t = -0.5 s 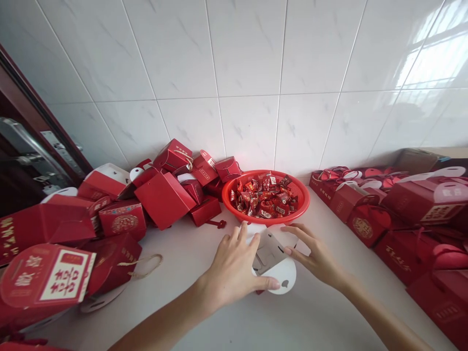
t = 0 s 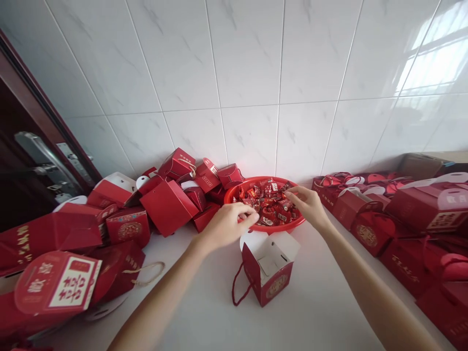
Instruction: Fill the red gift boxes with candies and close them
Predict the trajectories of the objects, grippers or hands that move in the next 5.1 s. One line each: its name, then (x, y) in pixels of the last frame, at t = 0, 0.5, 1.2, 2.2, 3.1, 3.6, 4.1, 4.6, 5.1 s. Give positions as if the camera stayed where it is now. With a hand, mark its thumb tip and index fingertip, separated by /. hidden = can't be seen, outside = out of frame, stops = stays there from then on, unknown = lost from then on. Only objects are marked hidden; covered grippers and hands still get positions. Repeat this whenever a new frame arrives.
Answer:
left hand: (259, 216)/(258, 221) (266, 232)/(265, 210) (272, 218)/(278, 209) (271, 190)/(269, 197) (262, 219)/(265, 217) (261, 200)/(263, 193) (254, 199)/(261, 199) (255, 199)/(257, 189) (264, 193)/(264, 192)

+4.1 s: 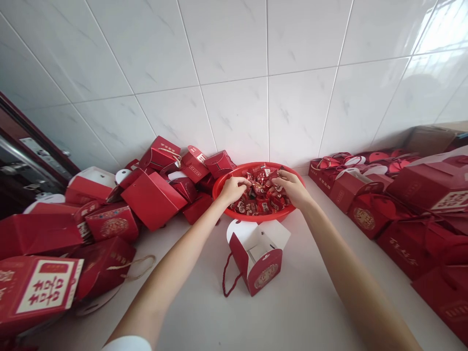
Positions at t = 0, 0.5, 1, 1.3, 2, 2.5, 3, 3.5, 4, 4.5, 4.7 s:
handful of red and gold wrapped candies: (273, 182) (275, 182) (275, 184) (270, 182) (277, 180) (277, 180) (277, 180) (281, 177) stops
left hand: (244, 188)/(251, 186) (245, 187)/(247, 177) (252, 181)/(252, 179) (257, 192)/(261, 192) (243, 185)/(255, 180) (241, 188)/(249, 181) (240, 168)/(243, 173) (255, 173)/(255, 174) (255, 183)/(266, 182) (268, 212)/(275, 205) (253, 197)/(259, 195)
right hand: (270, 180)/(275, 178) (270, 179)/(272, 179) (269, 177)/(273, 178) (270, 178)/(268, 175) (278, 169)/(278, 171) (277, 170)/(277, 171) (277, 170)/(278, 171) (281, 167)/(284, 170) stops

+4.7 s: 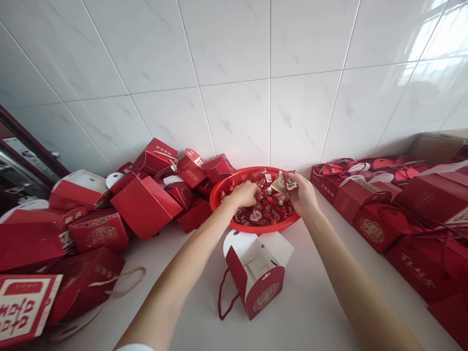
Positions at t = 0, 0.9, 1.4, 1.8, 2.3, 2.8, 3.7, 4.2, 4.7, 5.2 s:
left hand: (253, 205)/(260, 203) (257, 224)/(263, 224) (262, 229)/(265, 228) (260, 230)/(263, 228) (261, 212)/(264, 212) (261, 185)/(261, 192) (262, 228)/(264, 228) (262, 206)/(264, 203) (262, 210)/(274, 213) (269, 195)/(268, 204)

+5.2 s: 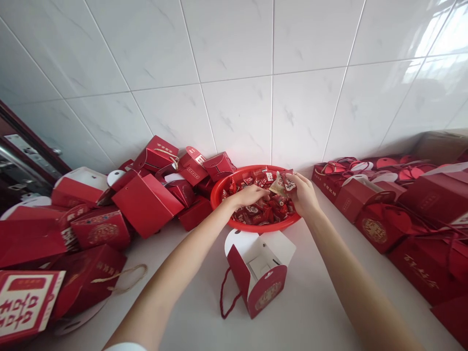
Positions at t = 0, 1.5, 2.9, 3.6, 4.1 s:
handful of red and gold wrapped candies: (283, 184) (284, 185) (284, 187) (285, 211) (248, 269)
red wrapped candy: hidden (240, 191) (250, 218) (238, 235) hidden
left hand: (271, 194)/(270, 203) (239, 194)/(242, 197) (259, 217)/(257, 210) (256, 246)/(253, 243) (218, 274)/(242, 250)
right hand: (285, 175)/(286, 177) (285, 175)/(287, 177) (286, 177)/(287, 178) (285, 194)/(283, 196) (241, 263)/(253, 262)

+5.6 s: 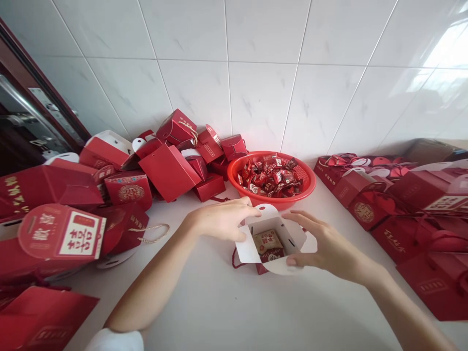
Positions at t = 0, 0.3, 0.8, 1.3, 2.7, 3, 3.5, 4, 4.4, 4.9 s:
red gift box with gold emblem and cord handles: (269, 242) (272, 248) (276, 245) (280, 248) (282, 244) (282, 242) (281, 242) (283, 241) (282, 242) (279, 240)
left hand: (244, 238)/(260, 221) (265, 250)/(272, 220) (268, 243)/(283, 210) (281, 234)/(276, 235) (280, 238)/(277, 235) (281, 238)/(279, 236) (281, 239)/(278, 235) (284, 228)/(280, 235) (284, 227)/(279, 234) (280, 229)/(271, 219)
right hand: (285, 257)/(277, 217) (290, 265)/(297, 215) (300, 264)/(280, 238) (297, 238)/(293, 222) (281, 229)/(286, 238) (285, 230)/(286, 234) (287, 229)/(288, 234) (289, 232)/(288, 234) (298, 220)/(294, 225) (295, 235)/(290, 235)

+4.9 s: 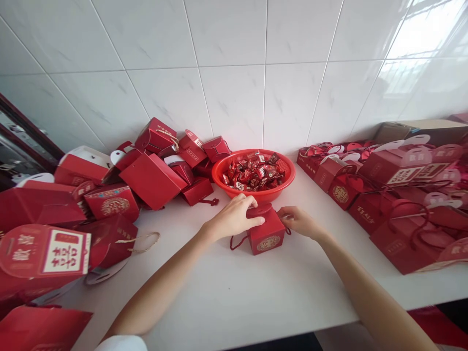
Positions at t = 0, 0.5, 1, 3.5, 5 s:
red gift box with gold emblem and cord handles: (265, 230) (266, 232) (275, 224) (451, 172) hidden
left hand: (263, 219)/(255, 212) (263, 219)/(253, 215) (278, 182)/(277, 176) (271, 257)/(269, 255) (207, 125)/(210, 127)
right hand: (279, 223)/(275, 224) (296, 193)/(297, 191) (278, 186)/(279, 184) (444, 147)/(461, 142) (253, 252)/(247, 257)

